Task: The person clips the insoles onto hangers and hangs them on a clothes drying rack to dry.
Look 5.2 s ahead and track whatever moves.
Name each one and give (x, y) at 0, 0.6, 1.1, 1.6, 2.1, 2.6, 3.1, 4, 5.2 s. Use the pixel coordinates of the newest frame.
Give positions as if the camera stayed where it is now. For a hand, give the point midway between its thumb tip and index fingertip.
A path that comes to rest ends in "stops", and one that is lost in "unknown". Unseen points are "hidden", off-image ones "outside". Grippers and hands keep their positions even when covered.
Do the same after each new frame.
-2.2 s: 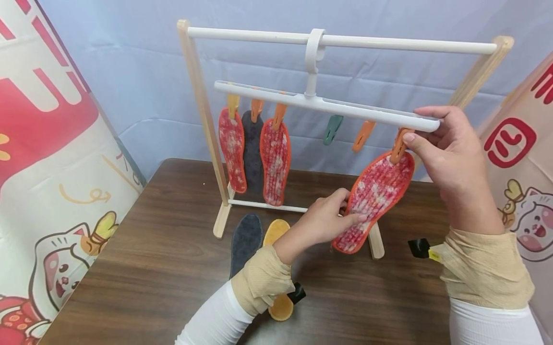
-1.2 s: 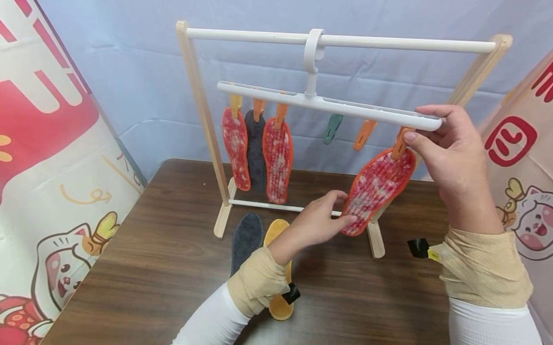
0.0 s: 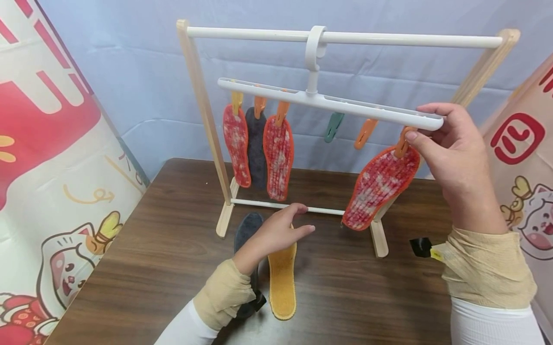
dark gray insole: (246, 236) (246, 236) (246, 236) (246, 236) (246, 236) (242, 270) (241, 269) (231, 260) (222, 248)
left hand: (317, 217) (296, 228) (273, 235) (250, 239) (243, 242) (240, 252) (243, 253) (238, 249) (238, 239)
right hand: (419, 123) (420, 123) (421, 124) (417, 127) (429, 127) (462, 122) (444, 133) (382, 138) (369, 132)

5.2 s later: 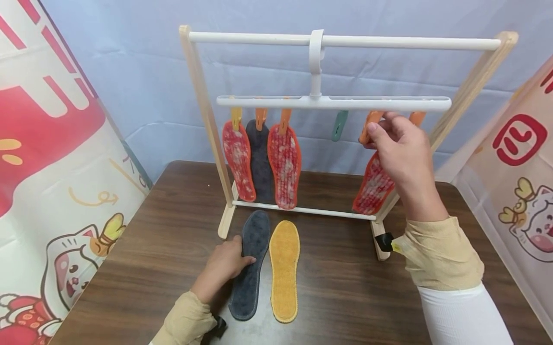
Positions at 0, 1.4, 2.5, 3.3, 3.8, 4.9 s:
dark gray insole: (249, 265) (256, 270) (268, 270) (283, 260) (288, 256) (307, 243)
left hand: (254, 254) (260, 258) (273, 259) (287, 253) (293, 249) (311, 236)

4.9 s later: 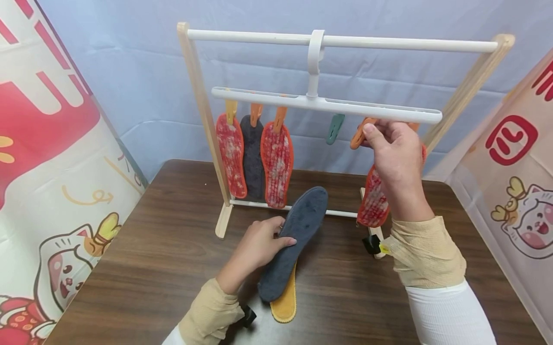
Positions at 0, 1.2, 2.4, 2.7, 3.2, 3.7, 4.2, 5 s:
dark gray insole: (293, 243) (312, 230) (326, 220) (328, 218) (331, 214) (333, 213) (336, 210) (341, 204)
left hand: (297, 237) (315, 224) (321, 219) (322, 218) (324, 215) (325, 213) (329, 211) (336, 207)

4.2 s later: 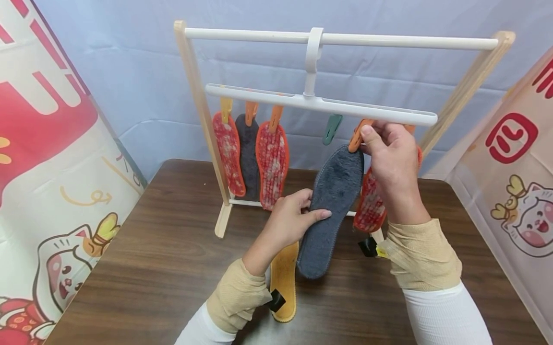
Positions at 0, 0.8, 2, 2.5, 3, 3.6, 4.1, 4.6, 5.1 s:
dark gray insole: (330, 211) (334, 206) (339, 203) (340, 199) (342, 193) (342, 191) (341, 191) (337, 189) (339, 182)
left hand: (323, 212) (330, 208) (333, 207) (334, 208) (334, 203) (328, 219) (319, 231) (312, 239) (294, 245)

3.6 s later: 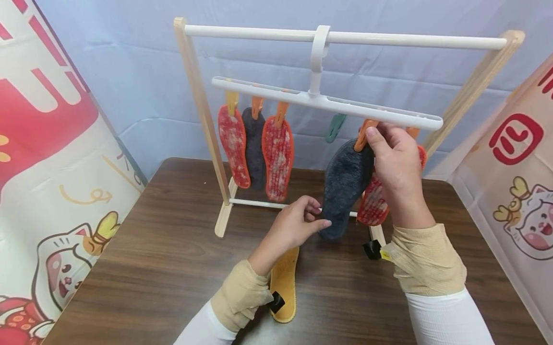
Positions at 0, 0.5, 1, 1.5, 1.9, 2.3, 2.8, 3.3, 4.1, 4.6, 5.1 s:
yellow insole: (284, 272) (284, 272) (284, 272) (284, 272) (284, 272) (284, 272) (255, 262) (249, 263) (242, 259) (243, 260) (243, 265)
left hand: (330, 215) (322, 226) (314, 233) (296, 238) (283, 244) (272, 251) stops
right hand: (373, 122) (374, 121) (372, 122) (374, 123) (378, 124) (379, 127) (378, 130) (375, 137) (364, 138) (354, 139) (348, 134)

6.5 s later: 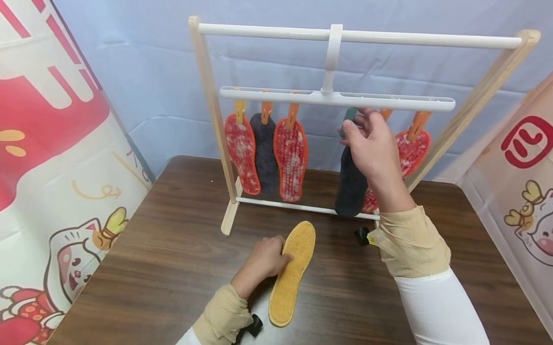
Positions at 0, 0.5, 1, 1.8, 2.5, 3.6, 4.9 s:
yellow insole: (292, 272) (291, 269) (293, 268) (299, 264) (303, 256) (307, 242) (311, 230)
left hand: (296, 253) (294, 250) (297, 250) (302, 247) (305, 241) (308, 229) (312, 218)

